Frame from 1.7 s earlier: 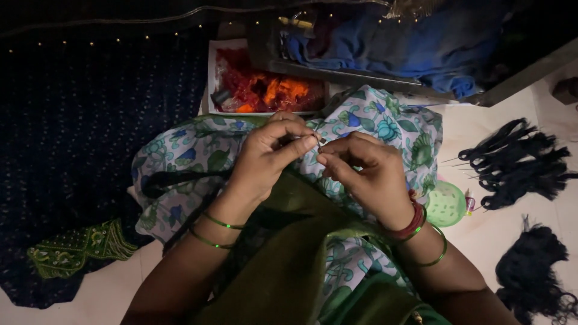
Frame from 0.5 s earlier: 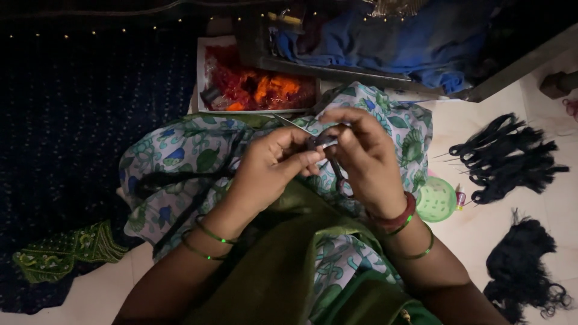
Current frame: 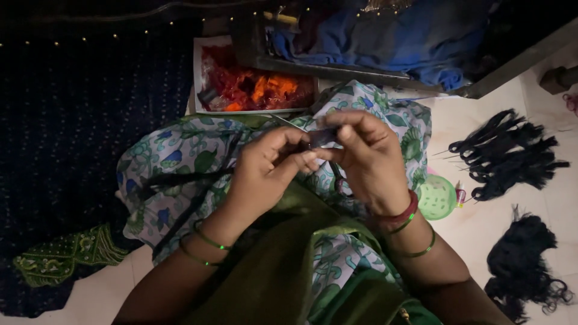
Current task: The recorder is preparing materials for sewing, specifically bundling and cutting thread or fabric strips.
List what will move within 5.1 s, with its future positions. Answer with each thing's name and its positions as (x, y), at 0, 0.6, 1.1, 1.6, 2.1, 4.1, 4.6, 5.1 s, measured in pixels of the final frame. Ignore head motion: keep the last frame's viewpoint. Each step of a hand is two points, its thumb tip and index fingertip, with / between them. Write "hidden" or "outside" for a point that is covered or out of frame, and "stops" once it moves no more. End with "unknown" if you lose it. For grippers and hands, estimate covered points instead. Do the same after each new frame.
thick bundle of black thread: (519, 246) (519, 246) (519, 246) (519, 246) (519, 246) (514, 221) (515, 234) outside
thin length of black thread: (322, 137) (363, 116) (271, 108) (271, 79) (414, 146) hidden hidden hidden
long metal needle: hidden hidden (245, 116) (283, 82) hidden hidden hidden hidden
left hand: (310, 154)/(312, 146) (298, 162)/(301, 156) (217, 70)/(244, 94) (253, 41)/(266, 42) (314, 170)/(299, 179) unknown
right hand: (343, 127)/(334, 116) (435, 68)/(440, 75) (290, 145)/(288, 142) (296, 107)/(305, 42) outside (528, 251)/(528, 247) (544, 257)/(551, 272) outside

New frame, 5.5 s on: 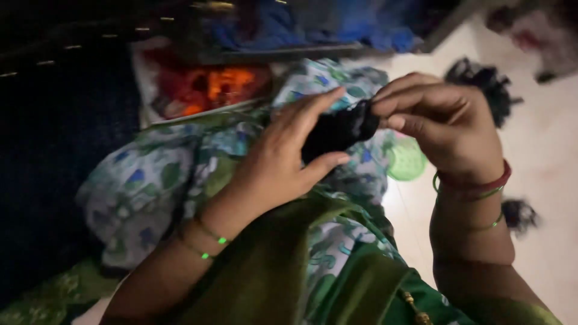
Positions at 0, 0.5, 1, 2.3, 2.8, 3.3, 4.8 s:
thick bundle of black thread: (340, 129) (248, 120) (263, 125) (250, 116) (261, 152) (196, 95) (228, 136)
left hand: (344, 154)/(335, 94) (255, 143)/(230, 102) (256, 140)/(220, 81) (216, 139)/(214, 119) (166, 127)/(172, 153) (120, 132)/(135, 150) (191, 148)/(187, 136)
right hand: (396, 124)/(387, 107) (275, 111)/(265, 79) (280, 127)/(262, 104) (233, 146)/(208, 75) (312, 142)/(290, 116) (367, 69)/(356, 50) (225, 142)/(221, 131)

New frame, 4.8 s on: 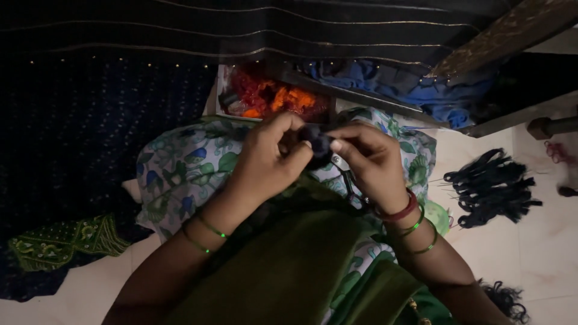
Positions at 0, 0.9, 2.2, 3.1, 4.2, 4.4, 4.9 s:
thick bundle of black thread: (315, 144) (311, 149) (314, 139) (310, 142) (310, 118) (329, 126) (297, 117)
left hand: (308, 146)/(304, 135) (302, 140)/(317, 129) (292, 127)/(303, 131) (286, 125)/(298, 133) (320, 130)/(316, 126) (335, 140)/(329, 126) (241, 117)/(245, 120)
right hand: (332, 149)/(331, 140) (337, 155)/(337, 130) (338, 156)/(343, 118) (321, 168)/(331, 114) (387, 125)/(389, 99) (336, 151)/(330, 98) (362, 143)/(352, 155)

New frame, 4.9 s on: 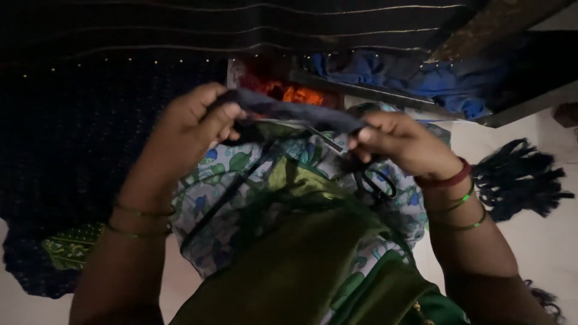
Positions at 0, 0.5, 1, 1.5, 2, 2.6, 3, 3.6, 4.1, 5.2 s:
thick bundle of black thread: (294, 112) (250, 140) (273, 119) (329, 94) (293, 101) (291, 91) (293, 104) (252, 145) (279, 158) (313, 117)
thin length of black thread: (226, 197) (226, 197) (222, 183) (210, 160) hidden hidden hidden hidden hidden hidden
left hand: (238, 114)/(243, 116) (125, 201)/(117, 190) (235, 199)/(218, 183) (215, 164)/(214, 170) (262, 102)/(246, 95) (278, 22)/(264, 24) (295, 119)/(307, 48) (141, 195)/(145, 175) (271, 180)/(281, 141) (321, 102)/(303, 80)
right hand: (360, 135)/(351, 148) (346, 97)/(345, 122) (338, 87)/(335, 112) (362, 76)/(357, 104) (308, 47)/(296, 75) (294, 48)/(282, 79) (310, 58)/(316, 96) (343, 110)/(352, 132) (329, 138)/(339, 159) (340, 114)/(334, 107)

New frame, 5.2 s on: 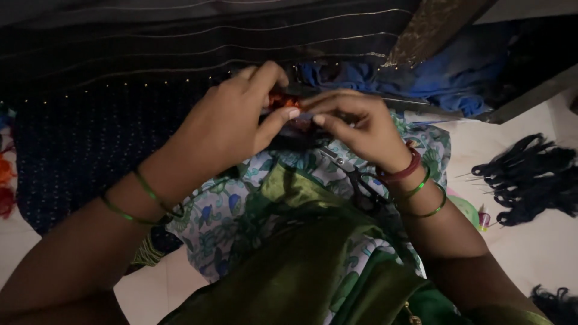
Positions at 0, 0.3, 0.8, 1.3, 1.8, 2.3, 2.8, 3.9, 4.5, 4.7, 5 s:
thick bundle of black thread: (291, 129) (289, 128) (276, 140) (293, 155) (281, 151) (291, 124) (285, 135) (280, 160) (275, 182) (257, 193) (249, 195)
thin length of black thread: hidden hidden (339, 121) (324, 133) (336, 138) (331, 136) (335, 130) (336, 149) (296, 169) (234, 155) (207, 162)
left hand: (295, 115)/(278, 96) (285, 118)/(278, 112) (298, 122)/(295, 117) (316, 135)/(315, 135) (311, 143)/(310, 137) (306, 104)/(305, 98) (297, 124)/(299, 115) (307, 149)/(298, 151) (250, 196)/(257, 211) (204, 186)/(214, 194) (191, 185)/(204, 190)
right hand: (318, 124)/(312, 118) (345, 128)/(344, 127) (384, 128)/(381, 124) (333, 142)/(327, 127) (362, 139)/(359, 138) (363, 161)/(357, 161) (361, 143)/(361, 128) (373, 153)/(369, 155) (337, 134)/(334, 136) (265, 125)/(266, 127) (224, 164)/(222, 156)

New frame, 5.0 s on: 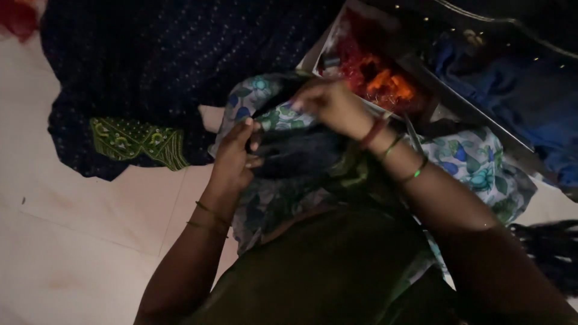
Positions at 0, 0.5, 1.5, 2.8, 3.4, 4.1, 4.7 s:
thick bundle of black thread: (296, 153) (244, 157) (243, 142) (283, 152) (365, 191) stops
thin length of black thread: (275, 99) hidden hidden hidden (388, 69) (304, 116) (281, 125)
left hand: (248, 116)/(258, 127) (208, 109)/(213, 117) (223, 98)/(233, 105) unknown
right hand: (294, 111)/(293, 101) (299, 140)/(303, 140) (242, 153)/(240, 141) (351, 145)/(343, 131) (395, 77)/(381, 81) (368, 110)/(364, 118) (405, 145)/(398, 151)

